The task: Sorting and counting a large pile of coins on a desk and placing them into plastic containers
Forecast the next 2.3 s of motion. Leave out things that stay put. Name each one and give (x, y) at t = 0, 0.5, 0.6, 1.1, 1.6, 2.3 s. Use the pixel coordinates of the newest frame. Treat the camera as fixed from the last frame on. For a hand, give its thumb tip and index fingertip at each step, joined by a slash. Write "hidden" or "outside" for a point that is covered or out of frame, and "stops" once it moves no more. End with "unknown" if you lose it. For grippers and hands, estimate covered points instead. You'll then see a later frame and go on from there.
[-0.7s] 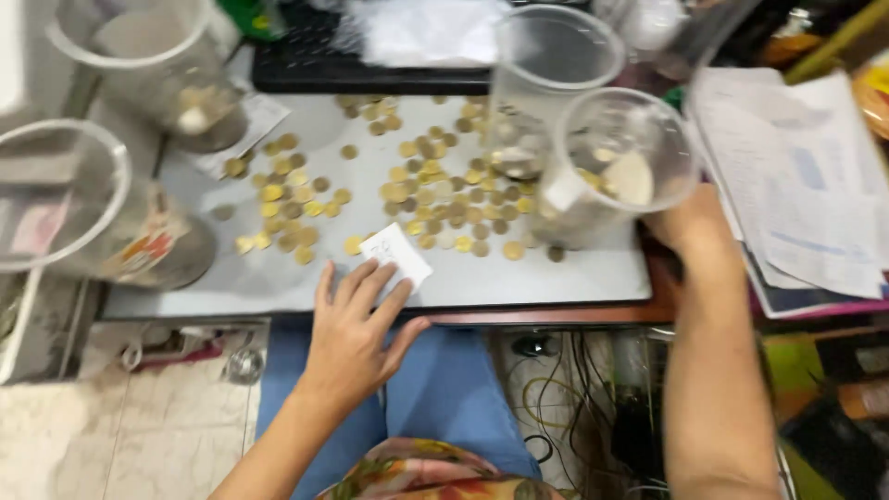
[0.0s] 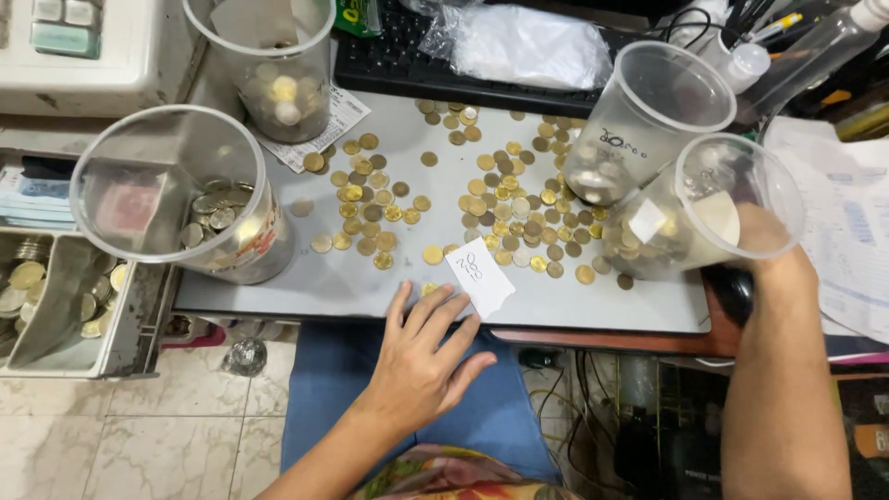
black marker pen: hidden (738, 392) (606, 375) (577, 312) (488, 329) (621, 332)
black pen cap: hidden (835, 414) (675, 383) (629, 296) (450, 304) (485, 374)
left hand: (495, 355)/(475, 323) (518, 379)/(508, 326) (515, 379)/(501, 334) (487, 375)/(457, 374) (458, 341)/(456, 301) (489, 388)/(454, 399)
right hand: (718, 232)/(727, 224) (663, 378)/(677, 363) (536, 370)/(547, 359) (537, 328)/(516, 327) (513, 354)/(501, 331) (579, 340)/(564, 340)

